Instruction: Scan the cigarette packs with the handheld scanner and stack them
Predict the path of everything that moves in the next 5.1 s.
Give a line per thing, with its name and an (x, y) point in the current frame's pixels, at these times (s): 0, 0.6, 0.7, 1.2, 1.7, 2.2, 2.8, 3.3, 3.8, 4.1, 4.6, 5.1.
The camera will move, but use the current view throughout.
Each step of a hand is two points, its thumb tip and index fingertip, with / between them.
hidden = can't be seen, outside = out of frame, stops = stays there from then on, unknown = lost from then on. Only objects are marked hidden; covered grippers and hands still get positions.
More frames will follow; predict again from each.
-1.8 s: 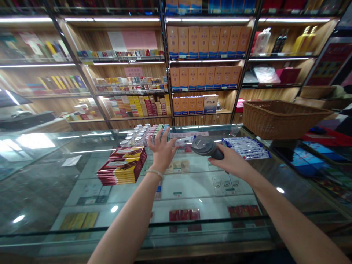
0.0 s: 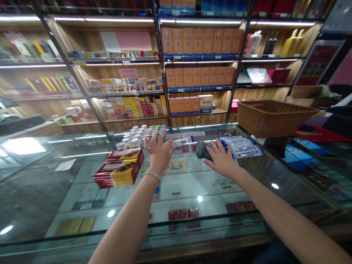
slim blue and white packet: (183, 141) (187, 144) (187, 144) (189, 144) (190, 144) (191, 143) (186, 141) (163, 164) (159, 172) (158, 173) (156, 175) (146, 171)
left hand: (174, 147)/(174, 142) (178, 149)/(179, 144) (179, 150)/(180, 144) (181, 149)/(181, 144) (182, 147)/(181, 140) (181, 147)/(180, 143) (178, 149)/(175, 145) (157, 175)/(155, 173) (155, 183)/(152, 181) (155, 184)/(150, 179) (151, 193)/(148, 191) (150, 191)/(145, 184)
right hand: (204, 159)/(206, 147) (198, 149)/(195, 139) (197, 148)/(195, 141) (199, 143)/(199, 143) (201, 144)/(202, 145) (201, 146)/(202, 139) (198, 141)/(197, 137) (174, 159)/(171, 156) (167, 163)/(164, 163) (168, 164)/(163, 160) (164, 171)/(164, 164) (152, 165)/(153, 160)

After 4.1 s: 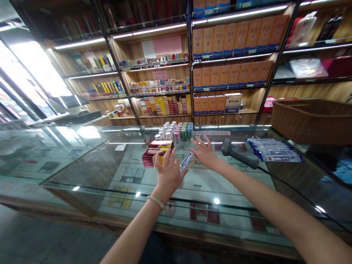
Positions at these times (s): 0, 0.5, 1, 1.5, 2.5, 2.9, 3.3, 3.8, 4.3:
slim blue and white packet: (186, 161) (184, 162) (176, 158) (175, 157) (176, 152) stops
left hand: (185, 168)/(181, 163) (182, 174)/(180, 172) (181, 172)/(177, 167) (181, 171)/(177, 165) (216, 143)/(213, 130) (228, 140)/(226, 128) (260, 138)/(257, 126) (271, 135)/(268, 127) (267, 148)/(267, 141)
right hand: (195, 155)/(190, 151) (191, 159)/(191, 154) (182, 153)/(181, 149) (180, 153)/(179, 148) (222, 141)/(221, 129) (245, 137)/(243, 126) (277, 134)/(276, 123) (290, 138)/(290, 127) (291, 148)/(291, 137)

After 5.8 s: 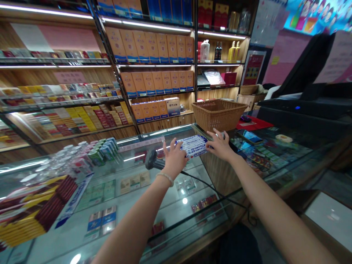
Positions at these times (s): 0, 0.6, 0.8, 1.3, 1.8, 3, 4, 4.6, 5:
slim blue and white packet: (196, 153) (188, 145) (174, 147) (134, 157) (128, 158) (128, 161) (128, 163) (123, 165) (126, 148)
left hand: (187, 158)/(187, 158) (175, 150)/(176, 149) (160, 150)/(161, 149) (121, 162)/(122, 162) (119, 164)/(120, 166) (128, 167)/(127, 159) (124, 170)/(122, 164) (123, 170)/(128, 160) (133, 167)/(130, 164)
right hand: (208, 149)/(208, 149) (199, 142)/(200, 142) (187, 142)/(189, 142) (152, 147)/(154, 149) (141, 159)/(140, 148) (127, 167)/(131, 156) (142, 163)/(140, 157) (139, 165)/(140, 165) (136, 157)/(138, 157)

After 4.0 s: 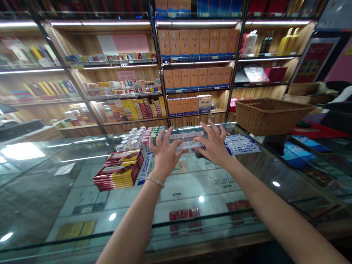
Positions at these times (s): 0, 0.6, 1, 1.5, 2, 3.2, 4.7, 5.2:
slim blue and white packet: (189, 144) (186, 145) (188, 131) (186, 129) (188, 145) (182, 141) stops
left hand: (182, 150)/(181, 144) (182, 149)/(188, 142) (189, 149)/(186, 145) (180, 144)/(179, 145) (173, 149)/(173, 152) (169, 148)/(170, 150) stops
right hand: (196, 147)/(195, 141) (193, 148)/(194, 149) (192, 140)/(193, 141) (199, 137)/(200, 135) (200, 158)/(207, 142) (200, 161)/(201, 152) (204, 160)/(203, 150) (203, 159)/(205, 150)

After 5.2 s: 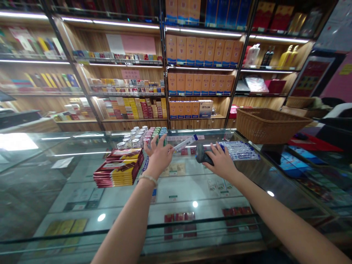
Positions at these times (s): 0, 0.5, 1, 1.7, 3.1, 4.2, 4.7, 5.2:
slim blue and white packet: (185, 143) (186, 137) (193, 139) (190, 149) (191, 143) stops
left hand: (172, 149)/(173, 152) (172, 146)/(174, 148) (179, 148)/(181, 150) (176, 139)/(184, 148) (187, 151)/(186, 147) (175, 139)/(172, 144) (182, 150)/(178, 137) (179, 151)/(178, 146)
right hand: (203, 162)/(206, 153) (198, 146)/(201, 139) (191, 146)/(190, 146) (196, 148)/(196, 150) (195, 144)/(194, 145) (194, 149)/(196, 143) (199, 144)/(199, 140) (200, 143)/(198, 138)

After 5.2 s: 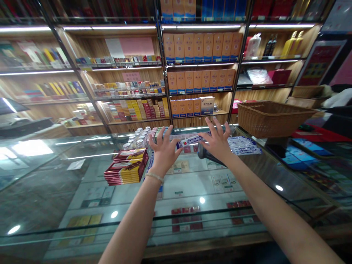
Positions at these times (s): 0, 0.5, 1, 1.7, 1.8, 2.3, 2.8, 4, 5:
slim blue and white packet: (190, 141) (164, 163) (152, 168) (152, 170) (152, 169) (152, 167) (151, 167) (152, 163) (152, 163)
left hand: (180, 149)/(179, 144) (161, 176)/(158, 174) (152, 182)/(150, 181) (150, 182)/(149, 176) (150, 182)/(149, 175) (151, 181)/(153, 178) (151, 180)/(152, 176) (185, 153)/(181, 141) (230, 145)/(228, 136)
right hand: (200, 140)/(198, 136) (176, 154)/(169, 154) (158, 158)/(154, 160) (155, 161)/(150, 161) (155, 161)/(150, 161) (161, 161)/(157, 160) (164, 160)/(155, 161) (197, 144)/(195, 132) (254, 135)/(254, 124)

